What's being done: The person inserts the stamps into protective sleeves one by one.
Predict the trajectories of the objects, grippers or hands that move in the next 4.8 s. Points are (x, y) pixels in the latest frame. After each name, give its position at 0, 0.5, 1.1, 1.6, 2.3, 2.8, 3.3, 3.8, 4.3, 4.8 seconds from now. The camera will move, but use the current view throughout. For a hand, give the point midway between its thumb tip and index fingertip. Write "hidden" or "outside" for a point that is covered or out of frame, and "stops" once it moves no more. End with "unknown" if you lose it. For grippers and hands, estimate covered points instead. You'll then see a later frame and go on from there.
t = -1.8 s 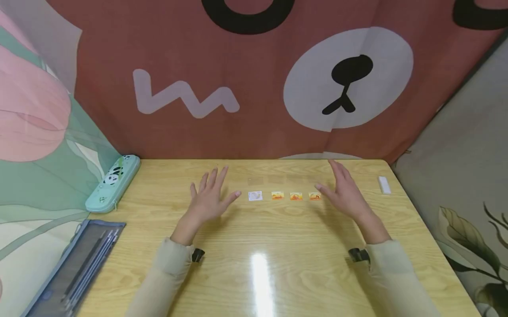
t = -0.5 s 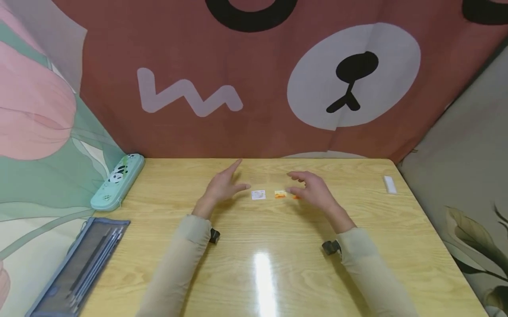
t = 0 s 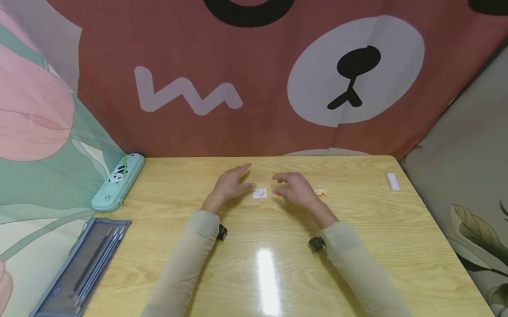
clear plastic stamp sleeve: (258, 180) (258, 180) (258, 180) (258, 180) (257, 181) (256, 180) (256, 180) (256, 180) (257, 180) (251, 172)
right hand: (275, 184) (267, 190) (264, 191) (265, 191) (265, 192) (265, 196) (262, 193) (265, 196) (266, 195) (265, 200)

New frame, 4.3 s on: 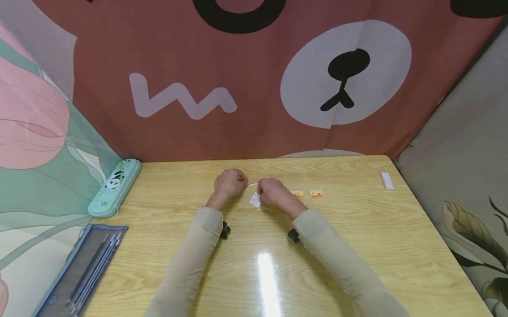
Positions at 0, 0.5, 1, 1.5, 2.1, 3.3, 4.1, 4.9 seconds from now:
white postage stamp: (256, 200) (255, 203) (254, 203) (254, 191) (271, 178) (292, 177) stops
clear plastic stamp sleeve: (252, 182) (247, 174) (247, 173) (248, 172) (251, 174) (261, 179) (265, 179) (265, 181)
left hand: (249, 183) (249, 176) (248, 177) (248, 176) (252, 177) (264, 179) (267, 180) (269, 180)
right hand: (262, 197) (261, 201) (261, 200) (261, 193) (277, 181) (297, 178) stops

